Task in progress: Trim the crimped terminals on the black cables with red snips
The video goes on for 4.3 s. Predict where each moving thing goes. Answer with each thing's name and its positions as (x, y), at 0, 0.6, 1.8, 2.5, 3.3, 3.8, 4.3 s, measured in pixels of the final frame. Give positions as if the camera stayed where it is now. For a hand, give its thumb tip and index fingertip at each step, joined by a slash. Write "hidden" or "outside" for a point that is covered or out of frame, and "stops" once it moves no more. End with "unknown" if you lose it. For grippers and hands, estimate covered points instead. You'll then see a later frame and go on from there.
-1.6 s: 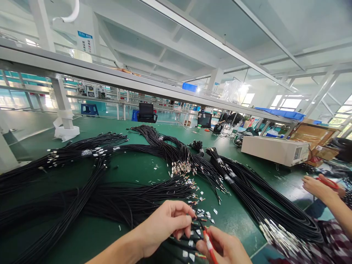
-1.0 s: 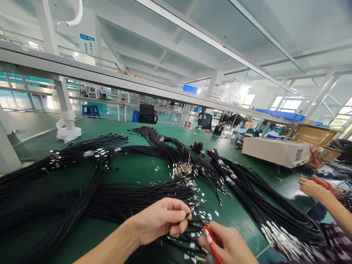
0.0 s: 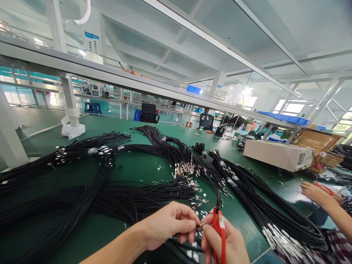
red-handled snips: (218, 229) (223, 232) (207, 232) (207, 231) (206, 232) (221, 239) (212, 245)
black cable: (197, 228) (201, 226) (193, 222) (192, 220) (194, 219) stops
left hand: (202, 228)/(201, 231) (201, 227)/(203, 228) (197, 230)/(198, 220) (195, 217)/(193, 218) (199, 217)/(195, 220) (196, 212)/(193, 216) (196, 214)/(194, 219)
right hand: (199, 219)/(200, 226) (208, 221)/(204, 227) (193, 221)/(191, 232) (192, 218)/(191, 225) (193, 216)/(192, 225) (209, 229)/(200, 246) (206, 234)/outside

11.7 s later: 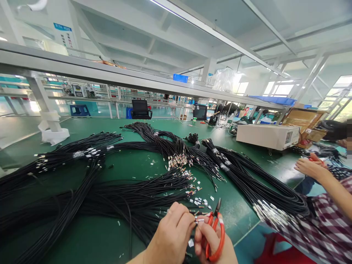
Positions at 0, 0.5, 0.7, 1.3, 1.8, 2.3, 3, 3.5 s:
red-handled snips: (215, 229) (212, 227) (210, 227) (217, 230) (214, 221) (205, 225) (200, 225) (200, 225)
black cable: (195, 219) (193, 221) (191, 228) (195, 220) (192, 214) (188, 216) (184, 219) (185, 216)
left hand: (189, 223)/(196, 228) (195, 217)/(192, 233) (198, 228)/(190, 244) (191, 219)/(194, 229) (190, 217)/(192, 216) (189, 221)/(191, 214) (188, 214)/(186, 216) (189, 208)/(190, 216)
right hand: (197, 221)/(195, 221) (194, 217)/(194, 223) (193, 220)/(190, 227) (200, 222)/(197, 228) (198, 213)/(196, 215) (190, 217)/(190, 240) (184, 223)/(185, 234) (183, 222)/(183, 227)

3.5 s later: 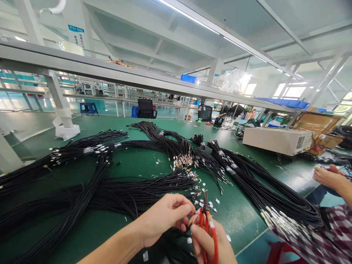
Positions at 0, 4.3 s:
left hand: (197, 209)/(197, 217) (206, 217)/(203, 224)

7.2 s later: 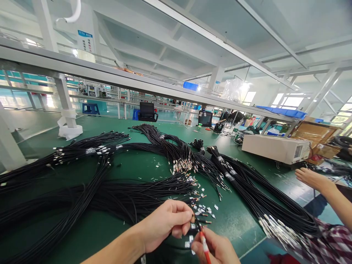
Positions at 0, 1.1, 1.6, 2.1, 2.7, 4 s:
red-handled snips: (204, 244) (221, 225) (217, 224) (216, 225) (221, 231) (205, 223)
black cable: (193, 217) (196, 214) (197, 220) (197, 225) (200, 225) (192, 211)
left hand: (195, 215)/(193, 225) (198, 215)/(195, 217) (201, 219)/(198, 224) (200, 225)/(198, 238) (199, 224)/(201, 229) (193, 208)/(192, 214)
right hand: (191, 244)/(198, 251) (202, 218)/(201, 223) (199, 214)/(197, 219) (198, 216)/(196, 225) (201, 222)/(201, 228) (189, 213)/(189, 220)

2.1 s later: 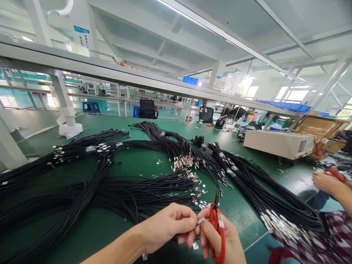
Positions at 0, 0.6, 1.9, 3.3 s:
red-handled snips: (217, 222) (222, 228) (205, 219) hidden
black cable: (197, 222) (201, 222) (192, 208) (191, 207)
left hand: (201, 222)/(198, 235) (200, 221)/(201, 226) (194, 205)/(192, 211) (194, 208)/(193, 211)
right hand: (199, 214)/(197, 222) (202, 219)/(202, 225) (189, 210)/(190, 216) unknown

